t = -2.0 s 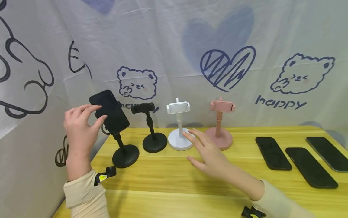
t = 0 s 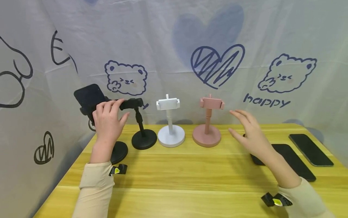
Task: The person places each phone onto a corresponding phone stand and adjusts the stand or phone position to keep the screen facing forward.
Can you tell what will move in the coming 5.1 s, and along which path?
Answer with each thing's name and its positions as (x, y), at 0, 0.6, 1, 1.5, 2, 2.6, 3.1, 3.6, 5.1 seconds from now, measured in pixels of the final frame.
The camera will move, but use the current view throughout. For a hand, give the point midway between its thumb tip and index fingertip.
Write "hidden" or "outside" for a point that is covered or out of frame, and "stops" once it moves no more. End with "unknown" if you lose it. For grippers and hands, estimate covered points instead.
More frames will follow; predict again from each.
right hand: (226, 120) (232, 118) (236, 119) (241, 119) (244, 122) (246, 126) (245, 130) (243, 132) (244, 135)

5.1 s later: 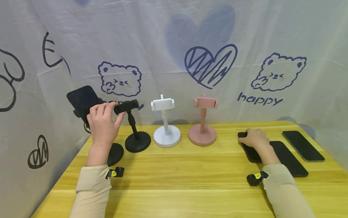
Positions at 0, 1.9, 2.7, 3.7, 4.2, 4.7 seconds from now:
black smartphone: (251, 150) (243, 130) (243, 119) (241, 113) (238, 113) (235, 113)
right hand: (238, 133) (234, 119) (233, 111) (230, 105) (228, 106) (224, 107)

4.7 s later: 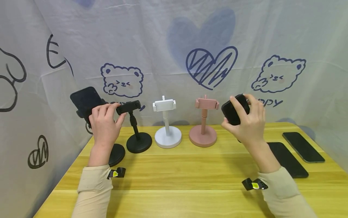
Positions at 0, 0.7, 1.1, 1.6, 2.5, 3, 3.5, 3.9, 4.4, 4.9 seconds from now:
black smartphone: (236, 113) (231, 116) (226, 118) (221, 121) (206, 130) (199, 135) (190, 136) (186, 134) (180, 131) (174, 129)
right hand: (225, 107) (221, 110) (215, 113) (210, 117) (196, 127) (189, 132) (182, 134) (178, 132) (172, 129) (166, 126)

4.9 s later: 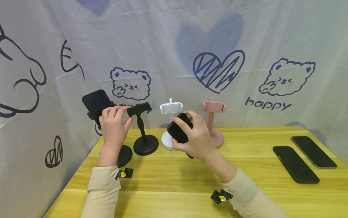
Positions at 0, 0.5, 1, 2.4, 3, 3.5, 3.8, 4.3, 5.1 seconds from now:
black smartphone: (181, 131) (175, 128) (170, 125) (149, 117) (144, 111) (139, 110) stops
black phone stand: (141, 127) (141, 127) (141, 127) (144, 135) (144, 134) (144, 137) stops
right hand: (173, 128) (168, 124) (163, 120) (143, 113) (139, 105) (133, 100) stops

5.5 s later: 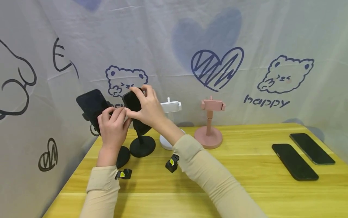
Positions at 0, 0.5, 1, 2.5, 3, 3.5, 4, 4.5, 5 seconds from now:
black smartphone: (136, 111) (135, 111) (137, 110) (139, 109) (139, 110) (138, 111) (139, 111) (144, 108) (144, 108)
black phone stand: (140, 138) (138, 139) (141, 140) (141, 137) (141, 140) (143, 138) (143, 138) (149, 139) (149, 139)
right hand: (130, 100) (129, 100) (130, 99) (132, 98) (132, 98) (132, 98) (140, 104) (150, 115) (165, 124)

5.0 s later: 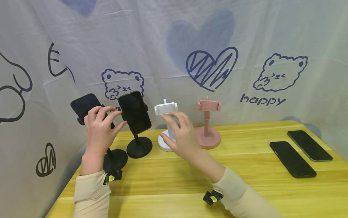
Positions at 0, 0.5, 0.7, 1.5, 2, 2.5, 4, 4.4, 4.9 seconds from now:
left hand: (124, 117) (126, 118) (128, 118) (147, 120) (154, 120) (159, 112) (162, 109) stops
right hand: (161, 125) (172, 133) (177, 135) (202, 136) (227, 134) (246, 133) (272, 133) (275, 134) (277, 137)

